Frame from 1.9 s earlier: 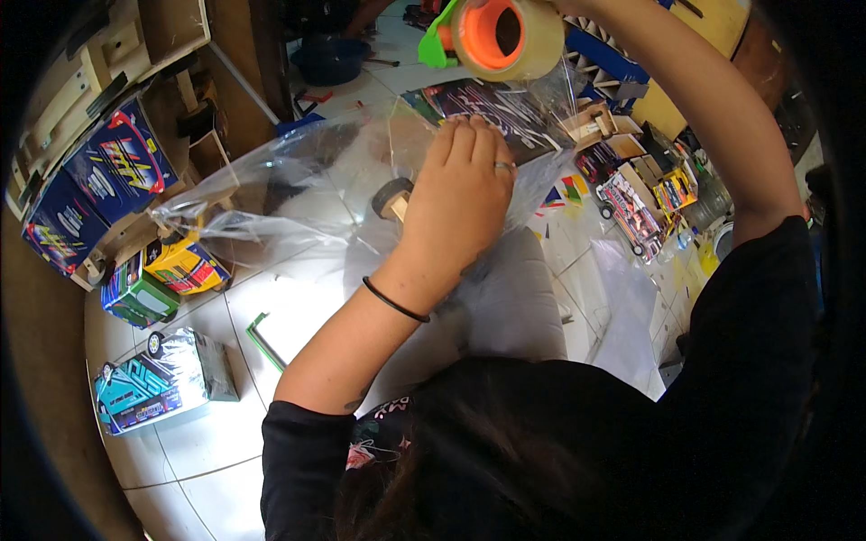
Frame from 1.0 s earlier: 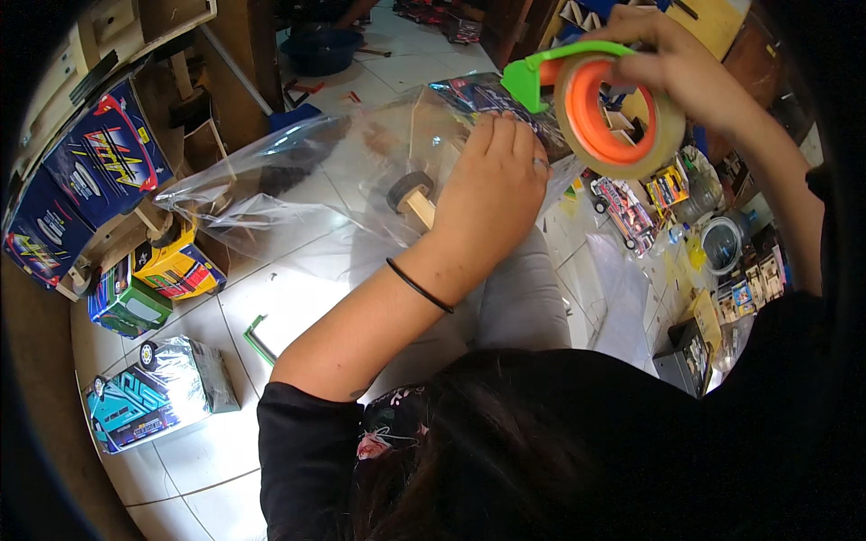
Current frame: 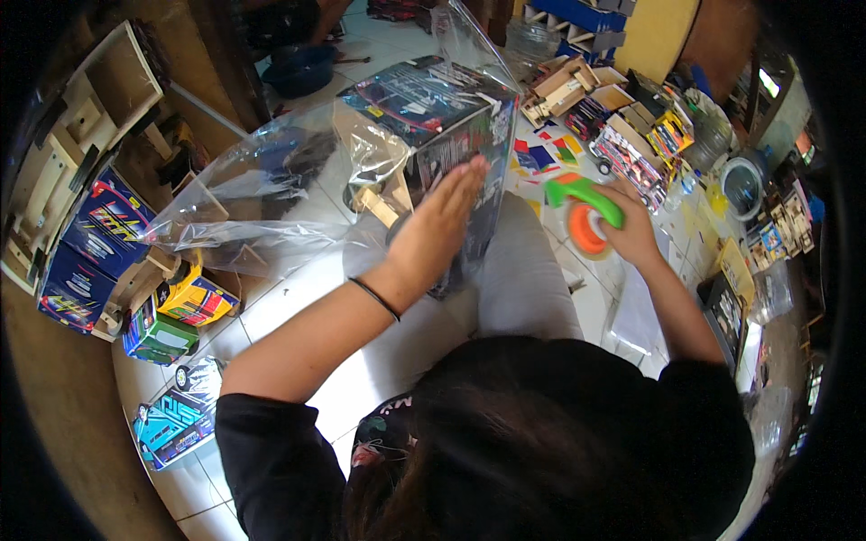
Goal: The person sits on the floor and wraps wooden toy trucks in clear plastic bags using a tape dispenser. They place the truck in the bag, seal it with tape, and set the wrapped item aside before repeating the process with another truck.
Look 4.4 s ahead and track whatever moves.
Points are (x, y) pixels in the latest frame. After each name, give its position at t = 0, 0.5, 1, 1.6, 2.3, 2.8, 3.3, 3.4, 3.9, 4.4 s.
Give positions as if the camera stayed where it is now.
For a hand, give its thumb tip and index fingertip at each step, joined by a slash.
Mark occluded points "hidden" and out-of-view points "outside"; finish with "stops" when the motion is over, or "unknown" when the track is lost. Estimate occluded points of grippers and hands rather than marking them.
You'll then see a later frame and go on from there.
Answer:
green and orange tape dispenser: (586, 216) (611, 298) (603, 281) stops
black wooden toy truck: (430, 169) (437, 162) (450, 153) (426, 134) (434, 203) (421, 205) (412, 216) (414, 212) (415, 215) (427, 215)
clear plastic bag: (352, 183) (397, 177) (407, 158) (420, 132) (419, 193) (415, 195) (388, 202) (402, 199) (404, 199) (419, 202)
left hand: (458, 221)/(481, 175) (400, 70)/(388, 74) (283, 216)/(310, 92) outside (215, 236)/(214, 234) (214, 281)/(212, 268) (234, 224)/(227, 192) (344, 177)/(340, 148) (391, 154)/(390, 165) (394, 166)/(391, 168)
right hand: (602, 220)/(596, 192) (620, 299)/(620, 296) (470, 261)/(516, 198) (427, 285)/(456, 217) (526, 117)/(515, 112) (575, 94)/(576, 84) (415, 145)/(414, 143) (423, 143)/(422, 143) (410, 172)/(406, 161) (512, 142)/(510, 137)

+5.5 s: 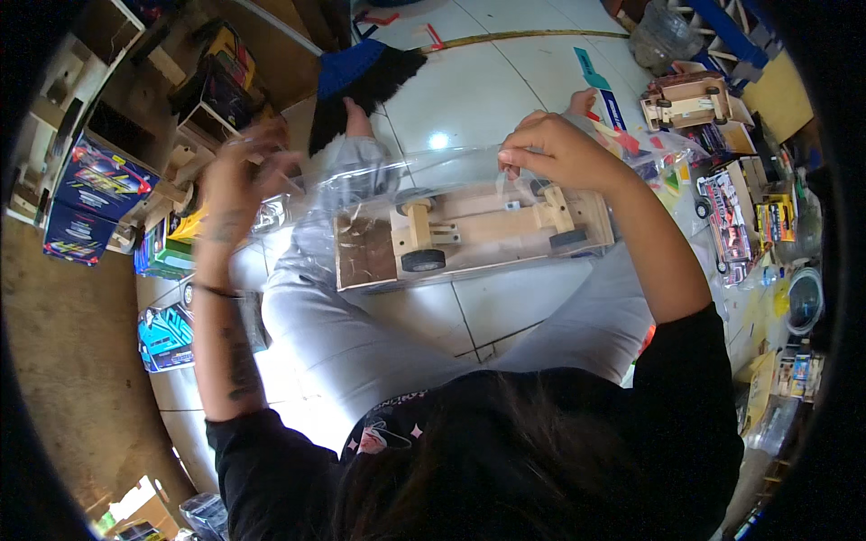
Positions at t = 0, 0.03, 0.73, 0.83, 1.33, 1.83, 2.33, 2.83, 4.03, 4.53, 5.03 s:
black wooden toy truck: (472, 233) (472, 234) (484, 226) (485, 224) (504, 223) (486, 227) (475, 225) (478, 228) (500, 226) (478, 233) (486, 229)
clear plastic bag: (453, 210) (454, 211) (478, 207) (480, 208) (503, 210) (480, 211) (463, 209) (472, 212) (496, 215) (470, 216) (478, 215)
left hand: (287, 172)/(276, 143) (336, 176)/(325, 138) (482, 154)/(479, 159) (481, 162)/(476, 155) (482, 176)/(478, 173) (477, 182)/(472, 179) (241, 173)/(237, 163) (481, 158)/(482, 168) (483, 182)/(478, 180) (275, 217)/(271, 220) (485, 183)/(482, 172)
right hand: (503, 159)/(508, 166) (503, 161)/(508, 168) (500, 176)/(498, 159) (499, 174)/(500, 163) (687, 172)/(681, 158) (498, 187)/(497, 173) (499, 175)/(504, 177) (509, 161)/(511, 135) (590, 175)/(590, 137) (499, 185)/(504, 182) (504, 182)/(505, 178)

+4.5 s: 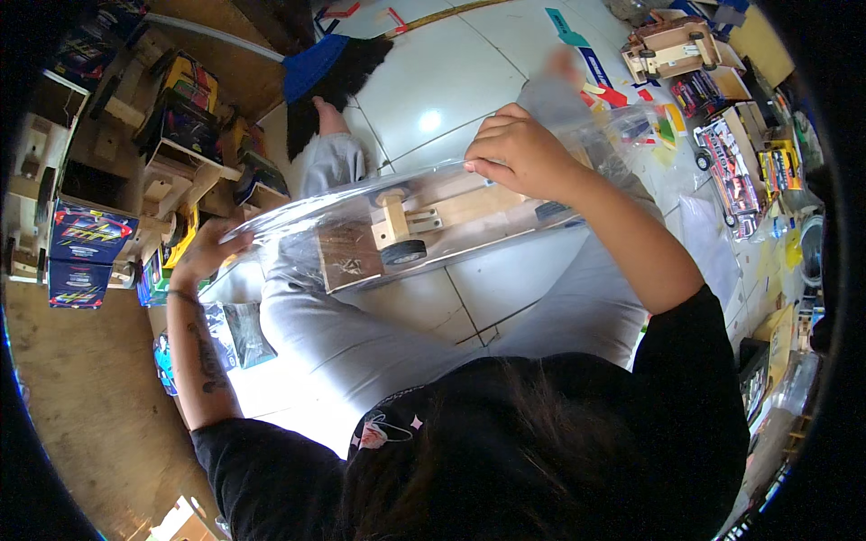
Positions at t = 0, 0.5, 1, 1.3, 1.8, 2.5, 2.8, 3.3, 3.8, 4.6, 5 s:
black wooden toy truck: (457, 223) (463, 219) (466, 217) (470, 217) (474, 217) (457, 219) (462, 223) (466, 217) (471, 220) (466, 216) (460, 219)
clear plastic bag: (447, 207) (452, 205) (458, 205) (467, 206) (469, 207) (442, 208) (453, 211) (457, 205) (467, 207) (457, 207) (446, 206)
left hand: (255, 236)/(254, 239) (455, 171)/(451, 159) (462, 173)/(456, 170) (459, 181)/(451, 176) (456, 177)/(453, 176) (224, 240)/(220, 242) (429, 182)/(424, 162) (454, 170)/(450, 174) (450, 191)/(445, 188) (427, 201)/(422, 190) (250, 251)/(246, 253)
right hand: (469, 171)/(476, 166) (475, 167)/(476, 163) (478, 180)/(477, 168) (509, 170)/(511, 163) (603, 139)/(598, 108) (467, 179)/(473, 176) (473, 178)/(477, 175) (472, 192)/(469, 174) (505, 180)/(507, 172) (467, 190)/(470, 183) (462, 189)/(467, 185)

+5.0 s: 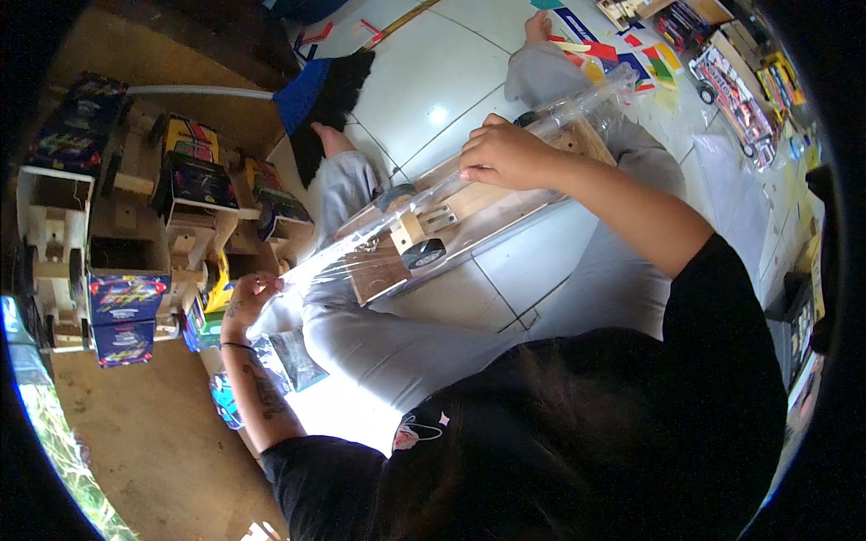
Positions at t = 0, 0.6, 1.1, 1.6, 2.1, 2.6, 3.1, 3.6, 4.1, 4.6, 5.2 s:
green and orange tape dispenser: (689, 267) (689, 267) (689, 267) (706, 250) (709, 81) (428, 124) (420, 112) (492, 166) (547, 233) (710, 180) (688, 223)
black wooden toy truck: (474, 210) (478, 210) (472, 206) (476, 183) (472, 186) (468, 193) (468, 189) (468, 200) (472, 192) stops
clear plastic bag: (457, 200) (468, 203) (468, 200) (473, 181) (466, 184) (459, 198) (458, 195) (456, 207) (464, 193) (465, 192) (474, 184)
left hand: (283, 282)/(280, 284) (462, 184)/(456, 182) (471, 179)/(455, 182) (459, 141)/(448, 155) (466, 151)/(460, 163) (467, 159)/(468, 164) (472, 162)/(472, 166) (470, 165)/(472, 166) (466, 161)/(463, 166) (456, 159)/(450, 161) (463, 132)/(457, 131)
right hand: (467, 180)/(472, 175) (475, 181)/(480, 171) (558, 149)/(551, 128) (686, 257)/(702, 264) (720, 104)/(722, 80) (439, 97)/(439, 90) (420, 101)/(427, 96) (523, 145)/(501, 116) (569, 253)/(557, 223) (718, 201)/(727, 178) (615, 219)/(650, 178)

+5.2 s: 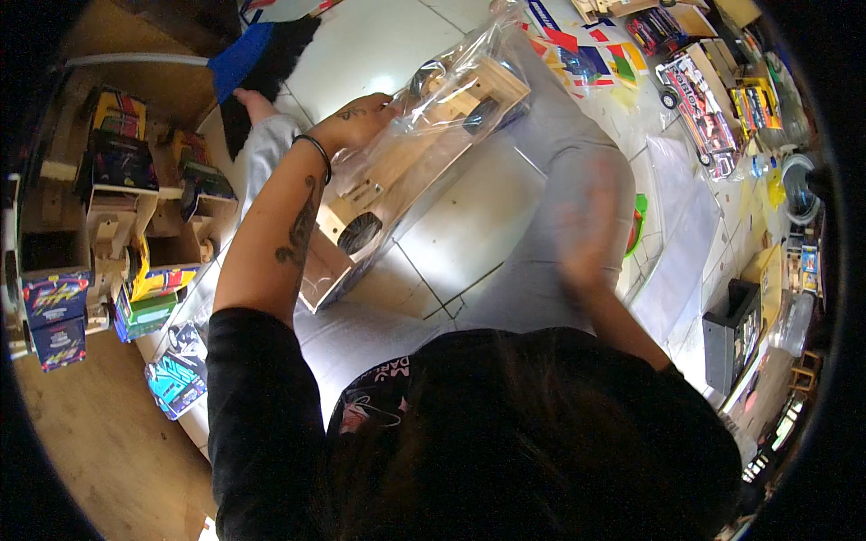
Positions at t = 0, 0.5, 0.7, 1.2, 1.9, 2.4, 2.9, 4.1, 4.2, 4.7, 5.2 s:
green and orange tape dispenser: (636, 223) (636, 223) (636, 223) (636, 223) (636, 223) (636, 223) (636, 223) (636, 223) (614, 213) (722, 226) hidden
black wooden toy truck: (403, 176) (372, 159) (440, 162) (494, 215) (500, 307) (500, 302) (491, 313) (466, 290) (464, 260) (459, 205) (506, 269)
clear plastic bag: (403, 165) (371, 145) (428, 143) (487, 158) (494, 268) (502, 260) (489, 290) (463, 328) (463, 303) (457, 242) (509, 303)
left hand: (397, 109)/(391, 108) (341, 84)/(359, 98) (287, 115)/(336, 105) (354, 203)/(430, 176) (303, 150)/(270, 36) outside (462, 462)/(525, 481) (436, 424)/(503, 407) (432, 422)/(503, 401) (454, 385)/(510, 345) (465, 401)/(522, 374)
right hand: (554, 213)/(597, 176) (413, 132)/(458, 97) (458, 27)/(477, 22) (547, 45)/(500, 54) unknown

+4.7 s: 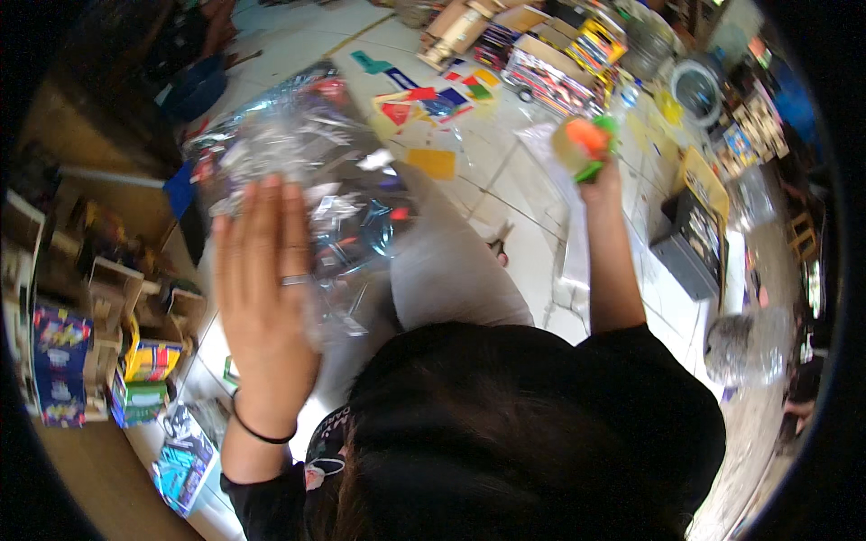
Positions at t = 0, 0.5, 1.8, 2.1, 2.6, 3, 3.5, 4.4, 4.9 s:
green and orange tape dispenser: (585, 146) (136, 266) (465, 175) (488, 201) (507, 206) stops
black wooden toy truck: (309, 183) (348, 209) (311, 208) (337, 232) (290, 144) (300, 171) (298, 196) (300, 190) (295, 185)
clear plastic bag: (309, 196) (354, 225) (313, 225) (342, 249) (289, 152) (292, 158) (274, 189) (290, 203) (296, 194)
left hand: (322, 268)/(299, 180) (334, 279)/(321, 204) (315, 320)/(328, 239) (391, 186)/(382, 157) (289, 40)/(259, 59) (200, 173)/(219, 132) (212, 220)/(193, 190) (329, 276)/(259, 187) (322, 271)/(266, 186)
right hand: (599, 142)/(592, 134) (147, 233)/(122, 203) (498, 181)/(468, 172) (497, 197)/(491, 176) (393, 109)/(385, 89) (356, 46)/(291, 87) (199, 53)/(201, 31) (248, 164)/(235, 153) (455, 155)/(417, 131)

